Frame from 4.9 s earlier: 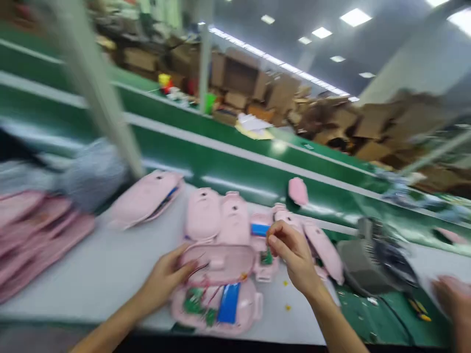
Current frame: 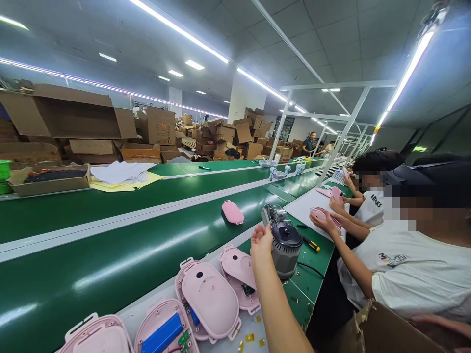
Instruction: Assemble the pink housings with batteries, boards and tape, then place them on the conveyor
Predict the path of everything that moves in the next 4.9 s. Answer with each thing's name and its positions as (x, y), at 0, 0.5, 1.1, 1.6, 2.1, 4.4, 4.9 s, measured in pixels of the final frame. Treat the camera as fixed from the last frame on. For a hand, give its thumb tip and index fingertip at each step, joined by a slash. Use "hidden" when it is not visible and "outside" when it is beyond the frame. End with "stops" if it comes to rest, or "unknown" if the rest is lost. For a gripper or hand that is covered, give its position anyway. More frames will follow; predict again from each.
pink housing lid with red wires: hidden hidden outside outside hidden (142, 297) (142, 297)
pink housing lid with red wires: (240, 266) (240, 266) (240, 266) (240, 266) (240, 266) outside (289, 313)
right hand: (263, 220)/(261, 220) (273, 228)/(270, 229) outside unknown

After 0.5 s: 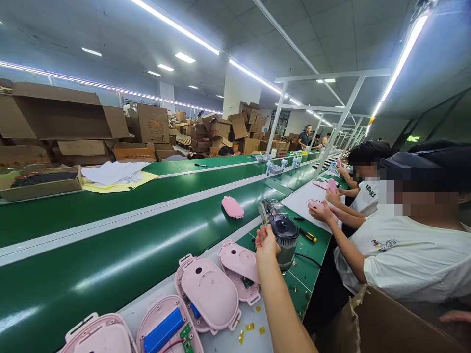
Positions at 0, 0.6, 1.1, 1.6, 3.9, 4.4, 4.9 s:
pink housing lid with red wires: hidden outside outside outside (141, 296) stops
pink housing lid with red wires: (241, 261) (241, 261) (241, 261) (241, 261) outside (288, 303) outside
right hand: (270, 223)/(268, 223) outside unknown

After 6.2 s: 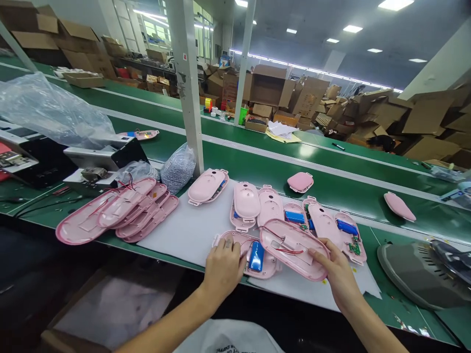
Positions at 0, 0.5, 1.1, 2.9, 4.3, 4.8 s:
pink housing lid with red wires: (294, 249) (279, 248) (249, 232) (243, 224) hidden hidden
left hand: (238, 254)/(234, 254) (227, 236)/(232, 237) (230, 239)/(234, 238) (230, 221)/(231, 219) unknown
right hand: (311, 250)/(312, 244) (295, 242)/(296, 236) (262, 227)/(265, 224) (300, 220)/(298, 228) (408, 234)/(394, 243) (443, 249)/(432, 255)

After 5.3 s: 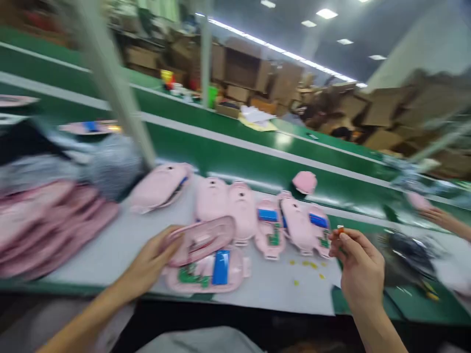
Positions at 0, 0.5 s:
pink housing lid with red wires: (200, 241) (181, 248)
small yellow tape piece: (339, 230) (162, 247)
left hand: (190, 237)/(195, 230) (164, 252)/(170, 252)
right hand: (333, 235)/(333, 234) (172, 271)/(177, 280)

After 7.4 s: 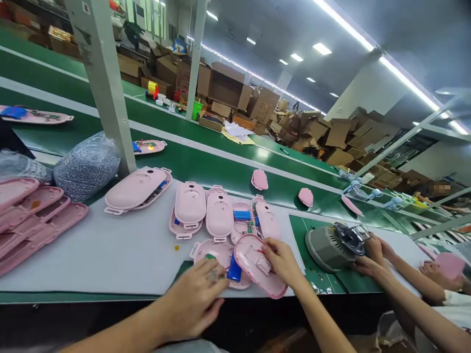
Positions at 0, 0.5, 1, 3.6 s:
pink housing lid with red wires: (259, 265) (250, 236) (231, 231) (225, 241)
left hand: (221, 295)/(231, 286) (202, 257)/(207, 257) unknown
right hand: (261, 246)/(258, 251) (260, 234)/(260, 229) (244, 233)/(251, 218) (333, 230)/(333, 232)

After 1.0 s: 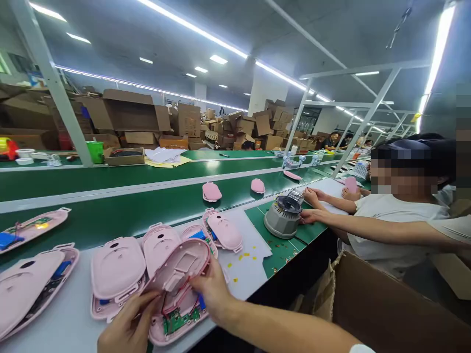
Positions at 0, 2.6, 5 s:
pink housing lid with red wires: (177, 277) (185, 288) (181, 284)
right hand: (191, 270)/(198, 248) (278, 211)/(278, 212) (186, 272)/(184, 276)

